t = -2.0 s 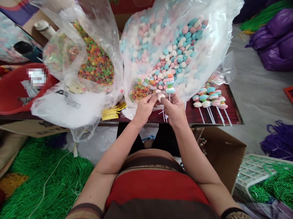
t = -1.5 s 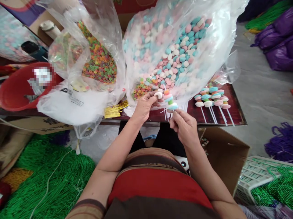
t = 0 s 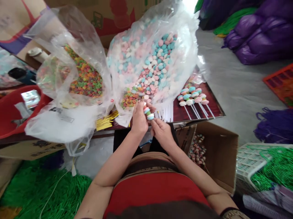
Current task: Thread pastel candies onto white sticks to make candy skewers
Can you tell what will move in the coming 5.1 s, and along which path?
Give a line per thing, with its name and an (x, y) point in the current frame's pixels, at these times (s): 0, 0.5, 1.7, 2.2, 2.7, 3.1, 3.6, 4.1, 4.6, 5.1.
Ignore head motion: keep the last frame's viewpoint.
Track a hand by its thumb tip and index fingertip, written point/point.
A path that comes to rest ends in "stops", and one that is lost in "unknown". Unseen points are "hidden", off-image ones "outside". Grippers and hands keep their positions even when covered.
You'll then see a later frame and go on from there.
candy skewer on a white stick: (149, 114) (197, 98) (192, 97) stops
white stick: hidden hidden (154, 122) (159, 123) (155, 123) (152, 119) (149, 95) (158, 95) (156, 97) (154, 123)
pink and white round candy: hidden hidden hidden hidden hidden hidden hidden (139, 100) (145, 103) (140, 106)
left hand: (143, 96)/(147, 102) (145, 99)/(144, 96) (144, 130)/(146, 132) (142, 133)/(145, 134) (152, 130)/(153, 125) (149, 112)/(150, 114) (144, 97)/(145, 97) (140, 97)/(138, 99) (147, 101)/(143, 103) (141, 102)/(140, 103)
right hand: (150, 119)/(148, 125) (193, 102)/(189, 108) (156, 121)/(154, 118) (162, 120)/(158, 116) (156, 122)/(152, 121) (156, 123)/(152, 121) (150, 98)/(151, 98) (148, 100)/(150, 101) (142, 101)/(147, 103) (147, 117)/(144, 119)

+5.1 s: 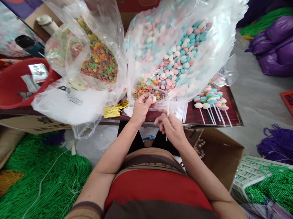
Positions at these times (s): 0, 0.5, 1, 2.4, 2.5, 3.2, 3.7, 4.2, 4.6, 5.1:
white stick: (168, 120) (168, 124) (170, 127) (178, 110) (176, 110) (173, 111) (174, 111) (170, 113) (168, 112) (174, 111)
pink and white round candy: (152, 100) (159, 102) (158, 105) (178, 109) (177, 109) (173, 108) (174, 108) (169, 110) (167, 110) (173, 108)
green candy ring: hidden hidden hidden hidden hidden hidden hidden (158, 93) (161, 96) (172, 105)
left hand: (155, 95)/(153, 96) (161, 100)/(158, 98) (159, 104)/(158, 102) (149, 99)/(149, 100) (152, 97)/(152, 99) (158, 99)/(159, 99) (162, 99)/(163, 100) (156, 94)/(156, 95) (161, 95)/(158, 97) (156, 99)/(156, 100)
right hand: (161, 112)/(156, 114) (157, 111)/(153, 120) (159, 117)/(155, 119) (177, 111)/(170, 117) (175, 111)/(169, 116) (171, 110)/(166, 116) (171, 110)/(166, 114) (167, 113)/(162, 116) (165, 112)/(160, 116) (171, 110)/(166, 114)

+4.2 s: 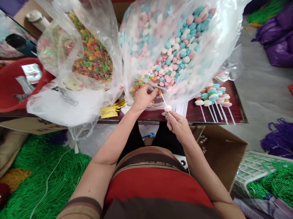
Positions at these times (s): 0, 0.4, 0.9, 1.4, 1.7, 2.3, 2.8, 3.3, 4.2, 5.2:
white stick: (168, 111) (167, 111) (173, 110) (166, 111) (165, 111) (171, 106) (180, 80) (174, 78) (175, 86) (171, 106)
pink and white round candy: (168, 109) (166, 108) (172, 107) (165, 110) (165, 110) (170, 105) (179, 74) (173, 72) (175, 80) (170, 104)
green candy ring: (157, 91) (159, 93) (172, 103) (164, 107) (163, 107) (169, 102) hidden hidden (175, 77) (169, 101)
orange-yellow candy ring: hidden hidden hidden (157, 90) (156, 92) (169, 100) hidden hidden (175, 75) (168, 99)
blue and pink round candy: hidden hidden hidden hidden hidden hidden hidden hidden (164, 85) (156, 93)
left hand: (154, 92)/(154, 93) (159, 93)/(157, 94) (154, 97)/(155, 97) (159, 90)/(156, 92) (162, 90)/(156, 92) (164, 88)/(165, 84) (153, 77)/(157, 78) (156, 79)/(158, 83) (168, 85)/(160, 89) (159, 92)/(157, 92)
right hand: (166, 111)/(161, 114) (163, 111)/(158, 115) (170, 108)/(166, 112) (163, 112)/(158, 117) (163, 112)/(157, 116) (167, 105)/(162, 111) (173, 79)/(171, 85) (169, 78)/(169, 81) (167, 85)/(164, 88) (169, 108)/(162, 112)

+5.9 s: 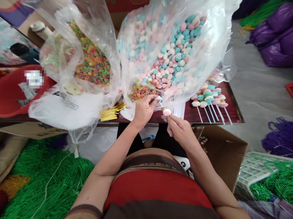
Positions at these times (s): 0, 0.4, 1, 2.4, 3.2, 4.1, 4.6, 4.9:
white stick: (168, 115) (166, 115) (177, 110) (167, 116) (167, 115) (164, 118) (185, 86) (167, 81)
pink and white round candy: (167, 113) (165, 113) (177, 110) (167, 114) (167, 114) (164, 115) (185, 83) (166, 78)
green candy ring: (166, 110) (164, 111) (176, 106) (165, 112) (165, 111) (177, 92) (185, 79) (181, 81)
orange-yellow candy ring: (165, 108) (169, 106) (176, 104) (164, 110) (164, 110) (176, 90) (185, 77) (182, 78)
blue and pink round candy: (158, 99) (163, 107) (176, 100) (162, 108) (162, 107) (165, 108) (185, 71) (179, 71)
orange candy ring: hidden hidden hidden (160, 105) (161, 104) (175, 83) (185, 68) (179, 68)
small candy ring: hidden hidden hidden hidden (156, 97) (174, 77) (185, 65) (182, 67)
left hand: (160, 98)/(159, 98) (162, 108)/(166, 107) (154, 96)/(158, 96) (162, 107)/(160, 104) (160, 97)/(156, 97) (165, 95)/(171, 99) (158, 85)/(159, 85) (157, 88)/(158, 87)
right hand: (166, 117)/(160, 122) (162, 114)/(159, 120) (175, 110)/(169, 113) (167, 117)/(163, 120) (165, 116)/(160, 121) (164, 115)/(161, 122) (175, 86)/(176, 91) (165, 81)/(163, 84)

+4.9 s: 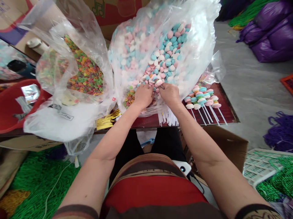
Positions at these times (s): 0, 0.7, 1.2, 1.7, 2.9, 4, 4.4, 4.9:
white stick: (161, 86) (164, 88) (159, 102) (157, 105) (163, 123) (162, 125) (215, 100) hidden
pink and white round candy: (159, 83) (163, 85) (159, 99) (156, 101) (162, 121) (162, 123) (215, 99) hidden
green candy ring: (172, 87) (164, 91) (158, 95) (155, 98) (159, 118) hidden hidden hidden
orange-yellow candy ring: (172, 84) (164, 89) (158, 92) hidden (157, 116) hidden hidden hidden
blue and pink round candy: (170, 77) (160, 77) (158, 88) (153, 92) (155, 113) (160, 115) hidden hidden
orange candy ring: (169, 74) (160, 74) (157, 84) (152, 88) (153, 111) hidden hidden hidden
small candy ring: (171, 73) (163, 78) (157, 82) (151, 86) (151, 109) hidden hidden hidden
pink round candy: hidden (146, 102) (150, 103) (150, 106) (148, 106) (158, 107) hidden hidden
left hand: (151, 93)/(152, 92) (148, 100)/(145, 100) (151, 102)/(148, 102) (153, 108)/(152, 103) (149, 107)/(150, 103) (159, 104)/(159, 105) (154, 109)/(154, 106) (153, 110)/(156, 107)
right hand: (159, 87)/(157, 89) (156, 89)/(157, 92) (150, 100)/(155, 108) (149, 104)/(153, 113) (164, 126)/(159, 121) (165, 125)/(160, 131) (218, 102)/(213, 104) (176, 112)/(176, 110)

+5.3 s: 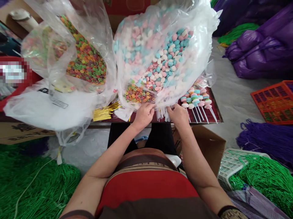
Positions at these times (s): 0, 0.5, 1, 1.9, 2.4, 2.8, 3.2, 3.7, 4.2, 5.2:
white stick: hidden (177, 128) (172, 129) (164, 80) (160, 94) (164, 98) (168, 101) (159, 109) (157, 115) (163, 128)
white round candy: hidden hidden hidden hidden (153, 90) (155, 95) (154, 101) (148, 101) (151, 101) (158, 111)
left hand: (152, 108)/(157, 107) (152, 106)/(156, 106) (171, 109)/(166, 115) (156, 90)/(156, 89) (158, 89)/(157, 95) (157, 92)/(155, 94) (158, 102)/(155, 100) (151, 99)/(149, 99) (153, 102)/(150, 98) (156, 111)/(161, 108)
right hand: (168, 107)/(169, 110) (172, 119)/(172, 121) (166, 122)/(165, 123) (164, 81)/(162, 79) (159, 93)/(154, 90) unknown

